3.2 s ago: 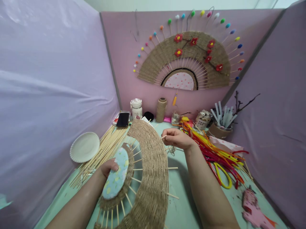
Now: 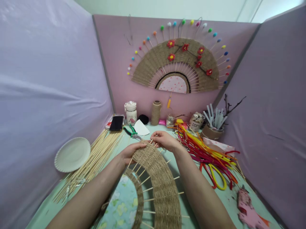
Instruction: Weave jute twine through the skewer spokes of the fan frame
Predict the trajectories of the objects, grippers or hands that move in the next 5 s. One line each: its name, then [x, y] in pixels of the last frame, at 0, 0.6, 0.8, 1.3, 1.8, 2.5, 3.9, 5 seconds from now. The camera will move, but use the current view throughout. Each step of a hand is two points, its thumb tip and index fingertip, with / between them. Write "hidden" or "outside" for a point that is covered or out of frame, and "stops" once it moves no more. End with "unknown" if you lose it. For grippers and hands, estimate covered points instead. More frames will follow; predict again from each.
woven jute fan frame with skewer spokes: [146, 191] [146, 192] [146, 190] [148, 190] [150, 191] [149, 193] [147, 199] [141, 198]
left hand: [148, 146]/[154, 142] [148, 145]/[153, 144] [149, 146]/[155, 145] [148, 138]/[158, 144] [148, 139]/[157, 145] [148, 139]/[155, 144] [149, 143]/[147, 144] [136, 134]/[139, 135]
right hand: [149, 138]/[151, 138] [151, 138]/[151, 135] [151, 139]/[151, 136] [148, 141]/[149, 138] [148, 138]/[149, 140] [148, 138]/[149, 140] [158, 142]/[159, 142] [152, 142]/[152, 144]

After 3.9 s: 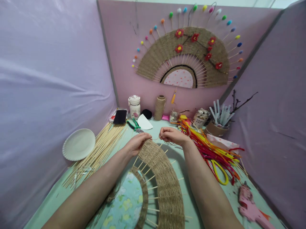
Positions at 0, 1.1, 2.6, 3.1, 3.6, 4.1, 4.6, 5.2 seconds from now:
woven jute fan frame with skewer spokes: [150, 189] [144, 187] [141, 182] [147, 176] [154, 170] [153, 167] [151, 161] [151, 158]
strand of jute twine: [160, 137] [157, 137] [149, 132] [158, 127] [167, 123] [167, 122] [171, 120] [175, 120]
left hand: [152, 136]/[150, 138] [140, 127]/[143, 128] [133, 124]/[134, 125] [139, 132]/[143, 130] [139, 151]/[146, 142] [140, 145]/[145, 137] [135, 138]/[139, 131] [134, 135]/[136, 129]
right hand: [161, 136]/[163, 136] [156, 135]/[156, 138] [147, 131]/[148, 136] [156, 125]/[158, 130] [165, 120]/[164, 125] [167, 121]/[164, 123] [172, 119]/[169, 119] [176, 114]/[169, 120]

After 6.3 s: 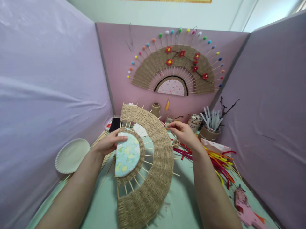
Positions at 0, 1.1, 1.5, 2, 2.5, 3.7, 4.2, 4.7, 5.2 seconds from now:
woven jute fan frame with skewer spokes: [147, 160] [145, 147] [144, 144] [137, 129] [139, 130] [143, 132] [141, 128] [142, 128] [139, 123]
strand of jute twine: [168, 128] [171, 127] [172, 128] [171, 136] [174, 140] [171, 125] stops
left hand: [128, 139]/[130, 131] [125, 132]/[125, 128] [122, 131]/[123, 127] [114, 125]/[114, 121] [115, 125]/[116, 122] [122, 128]/[121, 124] [120, 126]/[120, 123] [119, 125]/[121, 123] [117, 124]/[118, 120]
right hand: [170, 128]/[167, 127] [171, 126]/[169, 127] [171, 129]/[170, 131] [164, 139]/[166, 144] [167, 149]/[163, 141] [171, 125]/[168, 125] [172, 124]/[169, 125] [170, 126]/[168, 125] [173, 127]/[171, 129]

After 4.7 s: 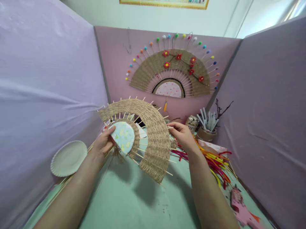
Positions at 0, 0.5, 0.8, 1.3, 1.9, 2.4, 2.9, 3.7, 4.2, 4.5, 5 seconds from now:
woven jute fan frame with skewer spokes: [140, 130] [137, 125] [138, 123] [138, 121] [138, 121] [146, 107] [140, 105] [137, 106] [134, 106] [132, 105] [136, 108]
strand of jute twine: [169, 128] [170, 128] [171, 130] [171, 131] [174, 133] [188, 123] [184, 118] [180, 122] [175, 132] stops
left hand: [117, 127]/[119, 124] [115, 126]/[116, 122] [115, 126]/[116, 121] [115, 126]/[119, 122] [116, 126]/[119, 122] [126, 114]/[127, 110] [121, 117]/[123, 112] [120, 118]/[121, 114] [119, 117]/[118, 114] [117, 117]/[117, 113] [118, 118]/[120, 113]
right hand: [167, 127]/[165, 127] [170, 128]/[169, 130] [173, 130]/[170, 133] [173, 132]/[167, 133] [176, 134]/[171, 134] [191, 121]/[188, 122] [186, 118]/[180, 119] [181, 121]/[177, 126] [176, 131]/[176, 134] [173, 132]/[172, 134] [171, 130]/[173, 137]

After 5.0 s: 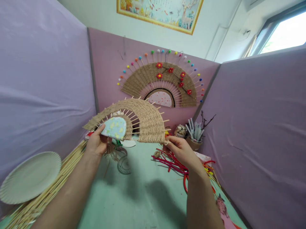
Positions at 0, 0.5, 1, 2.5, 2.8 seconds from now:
woven jute fan frame with skewer spokes: [127, 116] [128, 119] [126, 119] [129, 122] [128, 126]
right hand: [164, 141]/[165, 149] [168, 142]/[170, 149] [168, 141]/[170, 146] [166, 136]/[165, 138] [166, 139]/[165, 141]

